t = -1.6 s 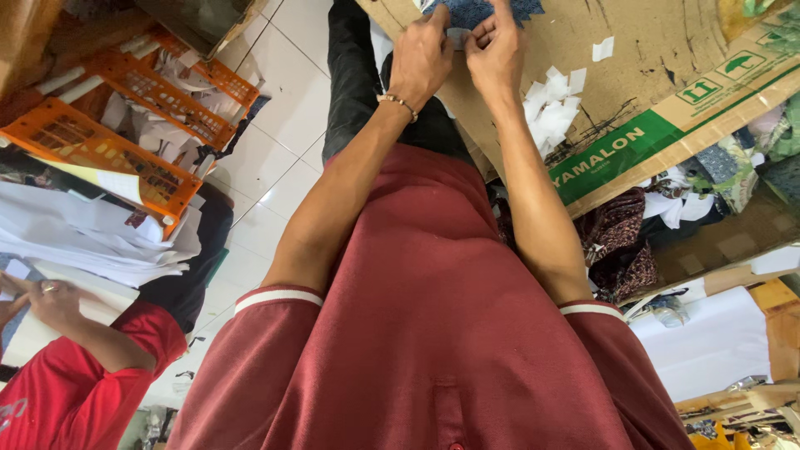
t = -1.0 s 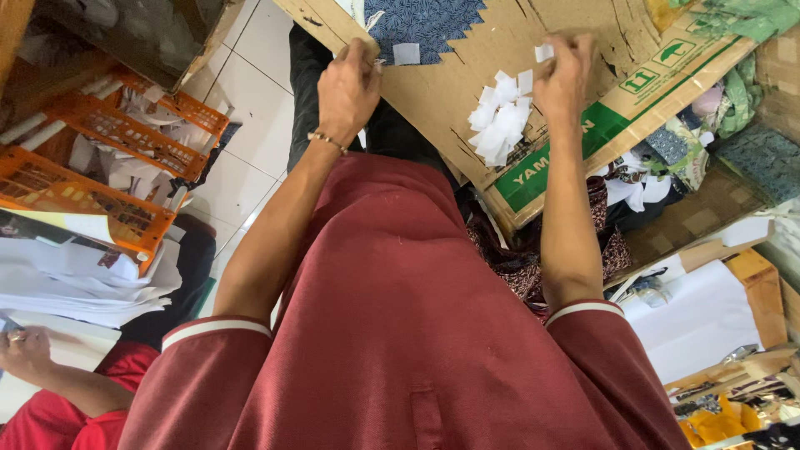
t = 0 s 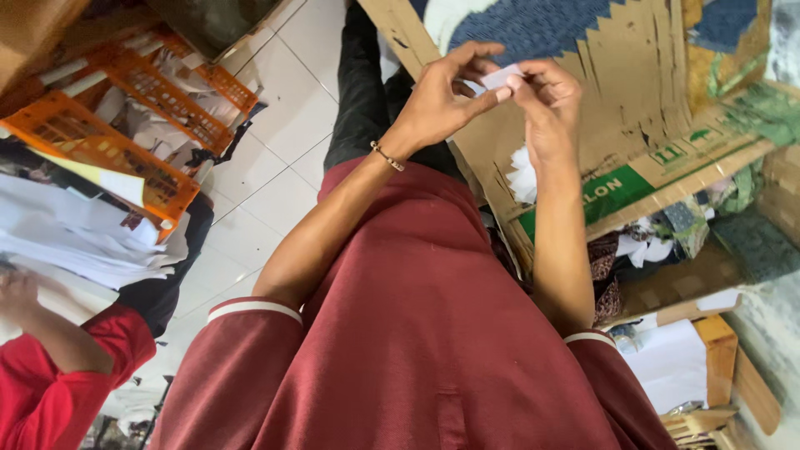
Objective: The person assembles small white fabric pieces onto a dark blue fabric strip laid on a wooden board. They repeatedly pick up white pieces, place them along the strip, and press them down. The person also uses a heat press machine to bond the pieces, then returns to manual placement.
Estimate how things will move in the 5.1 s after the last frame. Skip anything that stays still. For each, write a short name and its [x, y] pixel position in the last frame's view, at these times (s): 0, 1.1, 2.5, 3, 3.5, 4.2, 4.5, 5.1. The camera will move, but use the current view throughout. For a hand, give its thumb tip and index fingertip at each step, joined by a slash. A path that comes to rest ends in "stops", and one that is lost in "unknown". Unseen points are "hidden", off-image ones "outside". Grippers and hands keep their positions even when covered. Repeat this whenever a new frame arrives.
small white fabric square: [501, 77] hidden outside stops
dark blue fabric strip with clip: [725, 20] [725, 20] [725, 20] [725, 20] outside [647, 186] [589, 37] [387, 11]
left hand: [501, 92]/[497, 50] outside outside outside outside outside unknown
right hand: [514, 80]/[519, 68] outside unknown

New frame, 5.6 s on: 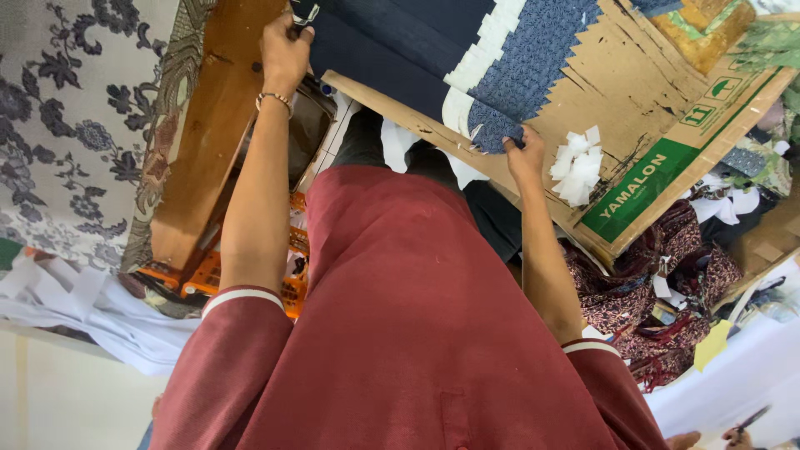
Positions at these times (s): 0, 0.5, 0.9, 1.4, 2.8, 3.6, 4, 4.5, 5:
dark blue fabric strip with clip: [405, 87] [404, 69] [550, 146] stops
small white fabric square: hidden hidden hidden hidden [537, 198] [496, 141] stops
left hand: [310, 31]/[307, 32] [317, 27]/[310, 25] [309, 44]/[296, 36] [377, 105]/[369, 96] [534, 190]/[533, 193] [492, 140]/[491, 135] [493, 140]/[491, 133] [494, 139]/[491, 131] [489, 149]/[481, 145]
right hand: [506, 139]/[507, 128] [507, 140]/[514, 133] [567, 173]/[577, 172] [591, 184]/[606, 180] [557, 215]/[559, 210] [505, 140]/[519, 120] [508, 140]/[518, 128] [509, 142]/[522, 124] [600, 155]/[605, 150]

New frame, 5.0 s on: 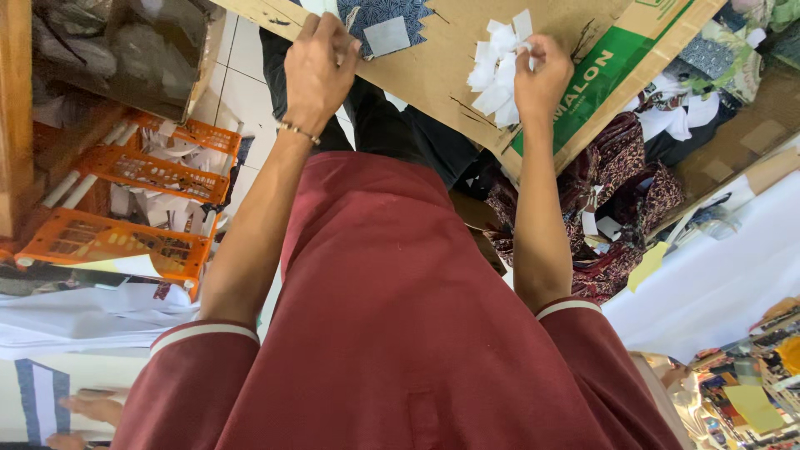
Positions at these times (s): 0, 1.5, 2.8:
small white fabric square: hidden [536, 70] outside
left hand: [358, 42]/[342, 35] [335, 71]/[324, 66] outside
right hand: [525, 48]/[530, 40] [535, 75]/[542, 76] outside

